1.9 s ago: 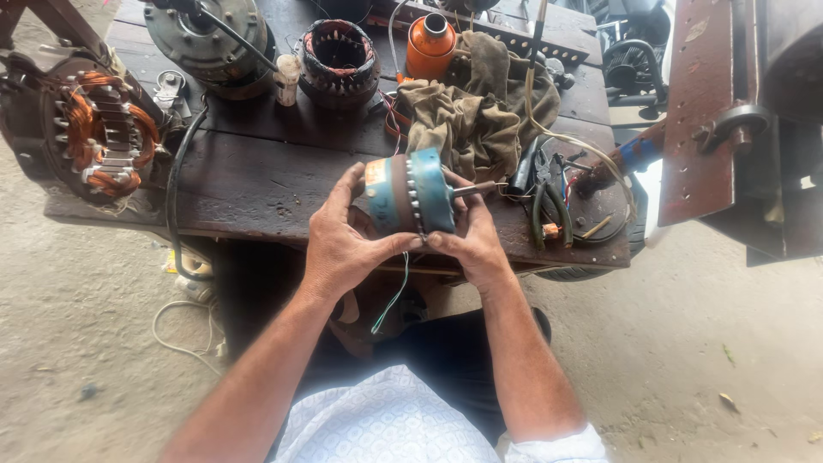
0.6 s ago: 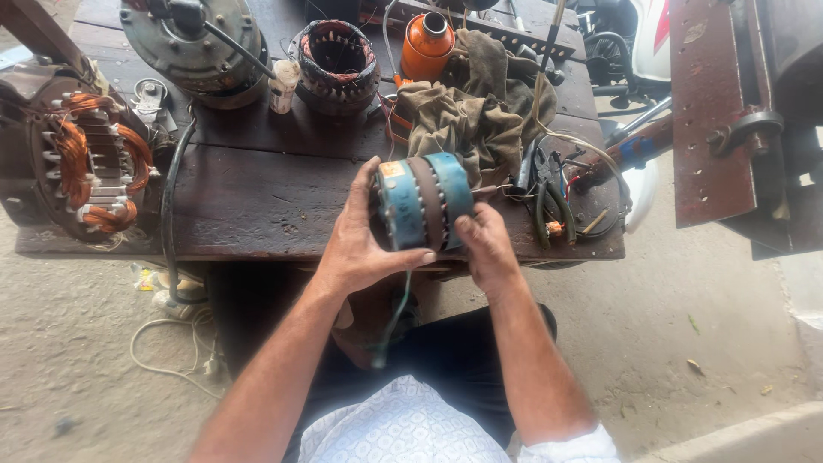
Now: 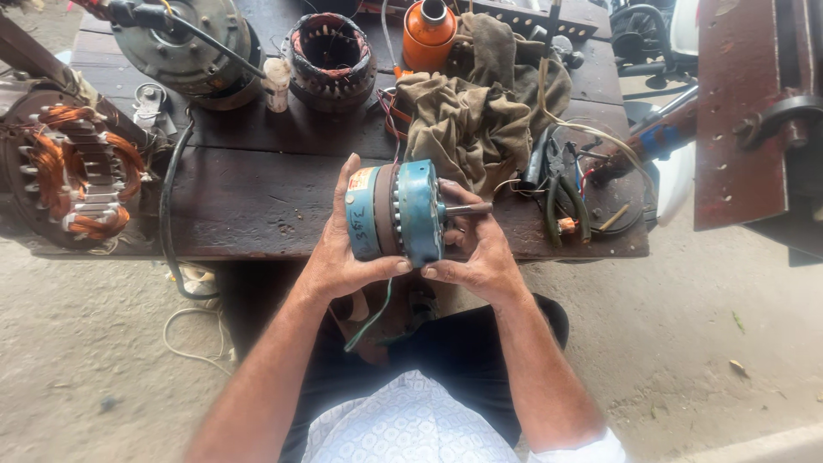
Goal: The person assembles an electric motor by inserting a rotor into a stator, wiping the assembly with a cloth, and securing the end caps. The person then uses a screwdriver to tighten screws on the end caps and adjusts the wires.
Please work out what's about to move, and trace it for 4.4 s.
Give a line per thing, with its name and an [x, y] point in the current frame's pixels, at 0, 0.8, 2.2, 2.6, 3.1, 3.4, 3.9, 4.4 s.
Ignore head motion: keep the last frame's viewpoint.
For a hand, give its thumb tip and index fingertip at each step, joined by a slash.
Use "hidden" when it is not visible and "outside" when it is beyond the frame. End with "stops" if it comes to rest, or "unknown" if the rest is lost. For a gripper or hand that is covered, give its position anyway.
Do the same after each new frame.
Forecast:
blue electric motor: [393, 213] [387, 214] [397, 221] [398, 223] [407, 220] [442, 222] [453, 253] [454, 257]
left hand: [410, 272]/[351, 156] [390, 265]/[344, 156] [405, 275]/[352, 167] [406, 273]/[355, 167] [399, 258]/[363, 153] [412, 248]/[408, 158] [416, 263]/[444, 204] [411, 276]/[423, 196]
right hand: [426, 275]/[446, 185] [421, 275]/[442, 175] [470, 202]/[473, 226] [470, 203]/[471, 225] [474, 197]/[478, 210] [627, 165]/[573, 200] [628, 212]/[600, 243] [584, 205]/[598, 248]

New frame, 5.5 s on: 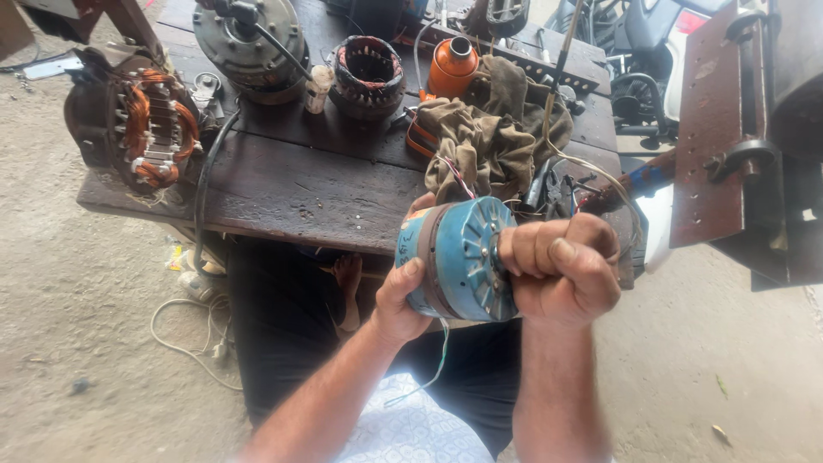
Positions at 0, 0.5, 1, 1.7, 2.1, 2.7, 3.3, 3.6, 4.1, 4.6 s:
blue electric motor: [455, 260] [456, 263] [460, 258] [456, 255] [413, 229] [413, 219] [417, 217] stops
left hand: [415, 260]/[433, 202] [421, 267]/[436, 204] [407, 257]/[441, 197] [407, 259]/[435, 203] [387, 244]/[379, 167] [417, 250]/[396, 160] [421, 253]/[400, 162] [420, 253]/[401, 165] [427, 266]/[406, 168] [426, 261]/[400, 170]
right hand: [567, 240]/[584, 262] [568, 255]/[585, 270] [586, 249]/[599, 265] [561, 262]/[582, 279] [470, 213]/[473, 192] [397, 281]/[452, 170] [399, 283]/[449, 178] [400, 284]/[448, 177] [401, 286]/[448, 177] [413, 284]/[443, 178]

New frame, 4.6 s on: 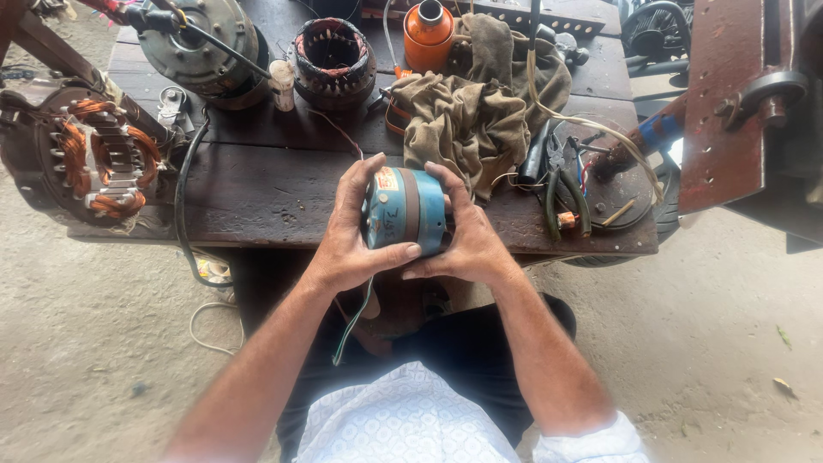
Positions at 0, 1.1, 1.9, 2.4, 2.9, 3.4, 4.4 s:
blue electric motor: [405, 212] [343, 207] [343, 202] [346, 203] [340, 205] [343, 208] [375, 199]
left hand: [415, 256]/[378, 161] [317, 226]/[314, 148] [316, 217]/[307, 144] [324, 221]/[312, 145] [316, 225]/[306, 150] [335, 234]/[309, 155] [412, 246]/[335, 172]
right hand: [405, 281]/[427, 163] [366, 286]/[342, 147] [364, 251]/[365, 142] [359, 251]/[374, 140] [352, 269]/[351, 140] [366, 269]/[354, 145] [405, 233]/[407, 150]

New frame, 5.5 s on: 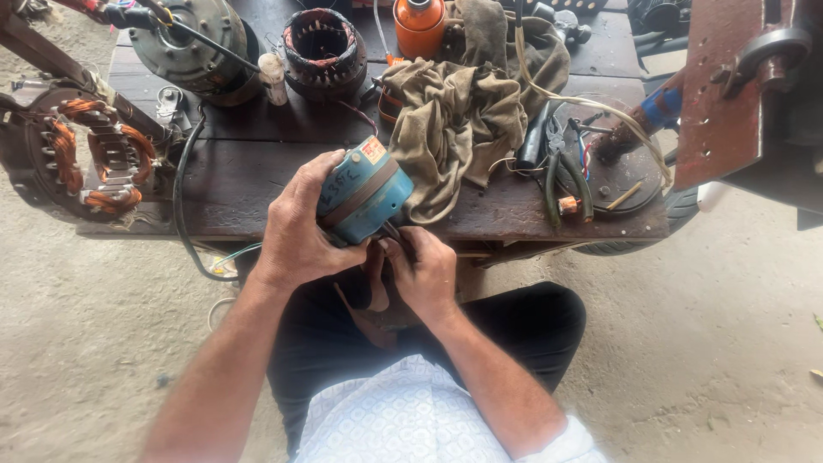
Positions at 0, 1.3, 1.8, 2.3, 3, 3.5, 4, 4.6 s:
blue electric motor: [360, 193] [348, 181] [344, 168] [348, 170] [345, 172] [348, 171] [348, 178] [346, 182]
crumpled khaki cloth: [450, 126] [450, 126] [450, 126] [439, 121] [469, 68] stops
long thin metal bolt: hidden hidden hidden hidden hidden hidden [465, 170] [441, 165]
left hand: [368, 238]/[342, 154] [365, 221]/[319, 150] [372, 204]/[310, 144] [378, 207]/[309, 143] [379, 209]/[309, 146] [390, 219]/[310, 144] [369, 221]/[315, 148] [362, 228]/[323, 146]
right hand: [386, 238]/[397, 233] [406, 204]/[394, 243] [489, 183]/[494, 174] [450, 121]/[455, 106] [506, 114]/[508, 96] [467, 162]/[475, 165] [475, 178]/[484, 173] [444, 168]/[440, 158]

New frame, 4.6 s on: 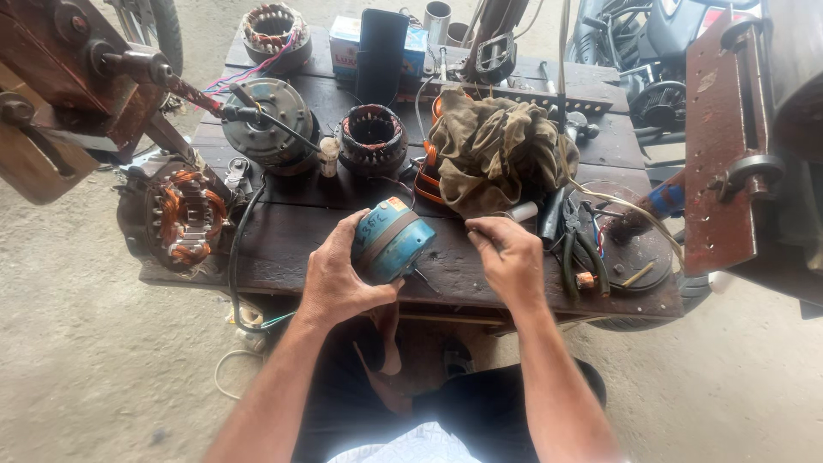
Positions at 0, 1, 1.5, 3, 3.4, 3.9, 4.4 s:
long thin metal bolt: [471, 231] [429, 260] hidden hidden hidden [437, 250] [435, 237]
left hand: [399, 284]/[373, 210] [419, 271]/[372, 209] [422, 275]/[375, 212] [430, 275]/[380, 217] [430, 271]/[373, 217] [437, 281]/[368, 226] [396, 283]/[366, 186]
right hand: [473, 235]/[470, 226] [434, 268]/[436, 255] [429, 260]/[429, 253] [428, 248]/[430, 233] [424, 236]/[409, 206] [447, 252]/[451, 250] [450, 234]/[426, 240]

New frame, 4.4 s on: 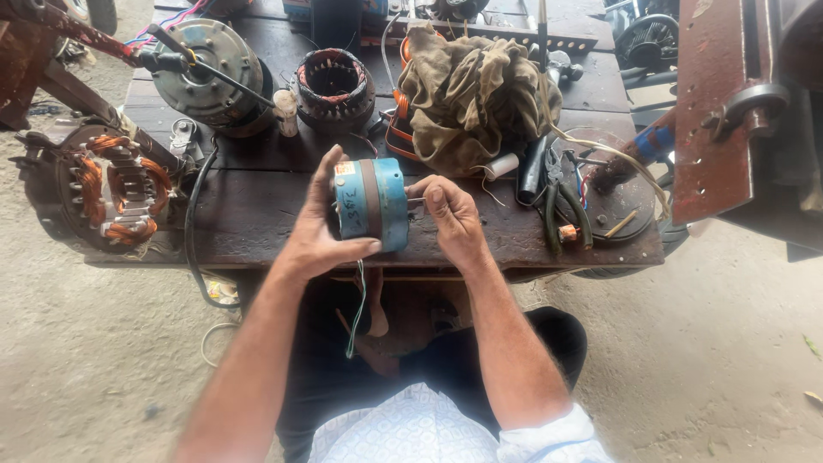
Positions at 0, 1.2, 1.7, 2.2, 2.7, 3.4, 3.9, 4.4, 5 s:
blue electric motor: [370, 206] [374, 203] [421, 191] [427, 192] [388, 208] [390, 213] stops
crumpled khaki cloth: [473, 103] [473, 103] [473, 103] [473, 103] [473, 103] [475, 104] [522, 21] [501, 28] [501, 28]
left hand: [376, 252]/[335, 146] [397, 245]/[323, 156] [449, 233]/[406, 141] [451, 236]/[416, 142] [399, 267]/[352, 157] [396, 272]/[356, 161] [397, 275]/[357, 166] [393, 277]/[353, 168] [390, 274]/[349, 169]
right hand: [431, 195]/[407, 203] [425, 174]/[407, 187] [479, 173]/[445, 185] [469, 189]/[458, 209] [408, 238]/[420, 219] [465, 171]/[494, 84] [576, 31]/outside [459, 103]/[469, 82] [490, 55]/[485, 35]

